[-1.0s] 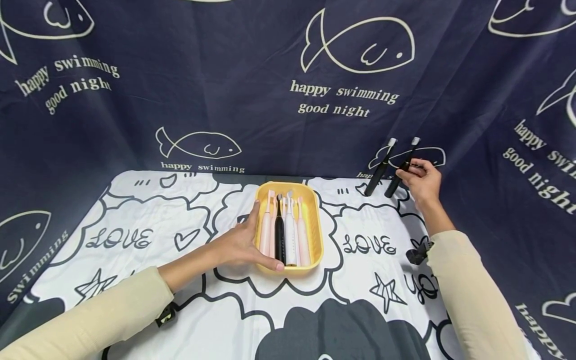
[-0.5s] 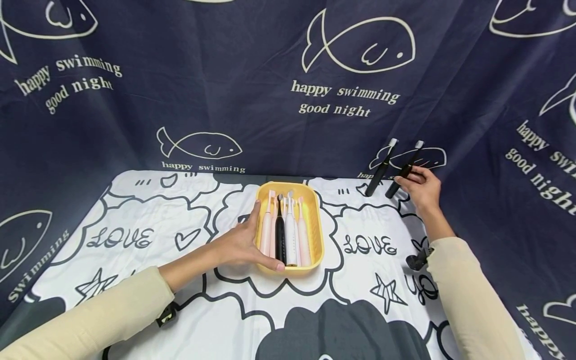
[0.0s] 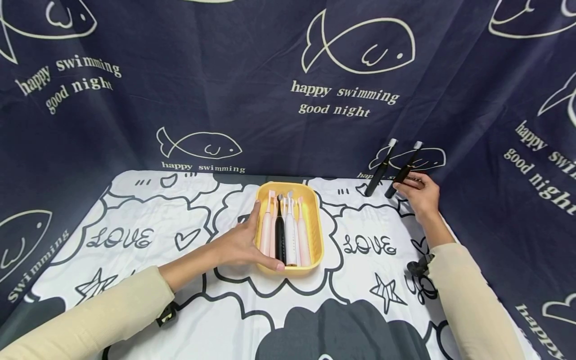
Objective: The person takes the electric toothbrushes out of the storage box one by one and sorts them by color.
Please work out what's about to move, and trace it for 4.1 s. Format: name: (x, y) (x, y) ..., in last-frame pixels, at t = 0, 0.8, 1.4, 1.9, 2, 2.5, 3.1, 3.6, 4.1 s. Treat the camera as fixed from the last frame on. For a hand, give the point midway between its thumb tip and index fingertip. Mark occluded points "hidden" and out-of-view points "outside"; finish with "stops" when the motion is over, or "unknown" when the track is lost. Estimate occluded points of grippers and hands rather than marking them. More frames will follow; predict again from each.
right hand: (407, 180) (405, 192) (404, 202) (395, 205) (393, 204) (384, 202) (372, 203) (358, 204) (348, 203)

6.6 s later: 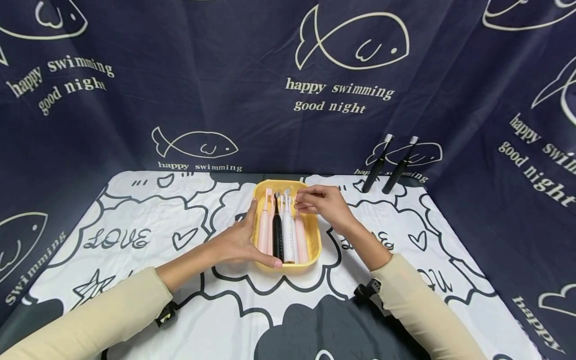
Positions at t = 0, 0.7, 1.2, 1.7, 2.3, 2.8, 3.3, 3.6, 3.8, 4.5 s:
right hand: (304, 196) (289, 198) (285, 198) (280, 200) (276, 204) (278, 199) (276, 196) (271, 198) (274, 199) (287, 198)

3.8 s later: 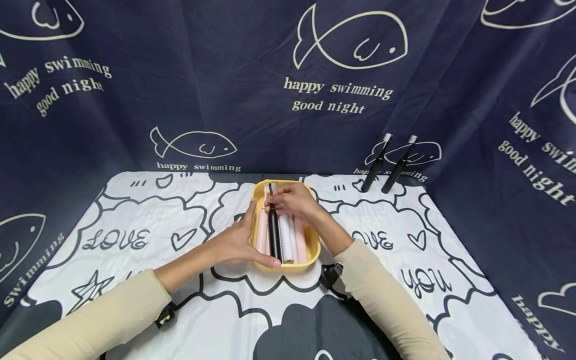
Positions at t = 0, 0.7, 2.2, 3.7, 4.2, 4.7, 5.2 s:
black electric toothbrush: (274, 225) (280, 223) (309, 210) (342, 200) (350, 198) (361, 196) (371, 193)
right hand: (273, 199) (286, 198) (321, 182) (356, 172) (362, 173) (374, 173) (383, 170)

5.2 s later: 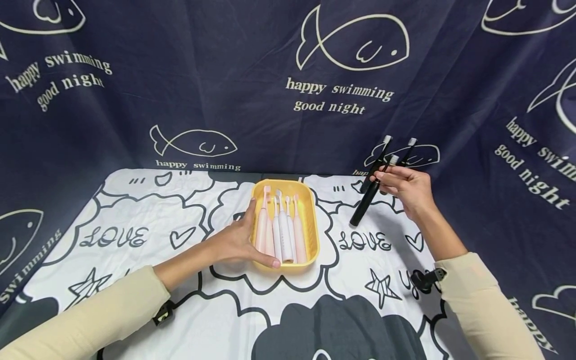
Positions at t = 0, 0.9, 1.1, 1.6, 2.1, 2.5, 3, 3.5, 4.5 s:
black electric toothbrush: (371, 194) (382, 184) (386, 181) (389, 178) stops
right hand: (383, 172) (395, 165) (398, 162) (403, 160) (402, 159) (401, 158) (402, 162) (399, 165) (401, 170)

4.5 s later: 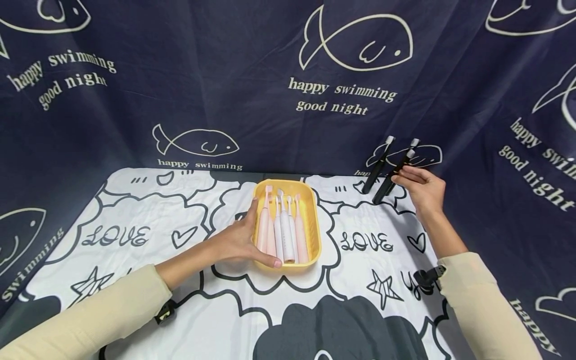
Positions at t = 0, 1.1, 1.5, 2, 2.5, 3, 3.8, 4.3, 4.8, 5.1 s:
right hand: (404, 171) (401, 189) (391, 190) (376, 190) (360, 191) (346, 193) (326, 200) (320, 201) (310, 203) (303, 207)

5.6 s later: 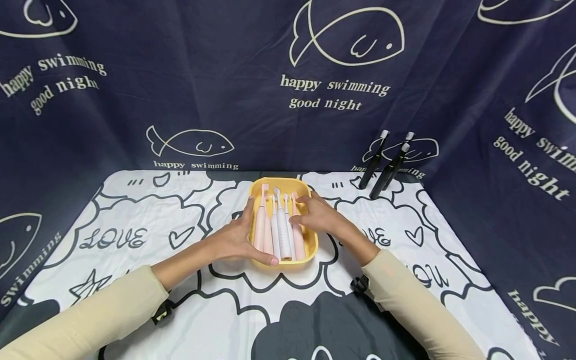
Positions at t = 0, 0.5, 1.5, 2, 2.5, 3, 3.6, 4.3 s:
pink electric toothbrush: (297, 229) (298, 228) (297, 227) (298, 223) (304, 217) (305, 215) (305, 207) (307, 204)
right hand: (300, 210) (301, 217) (299, 214) (302, 208) (311, 200) (311, 198) (310, 191) (312, 192)

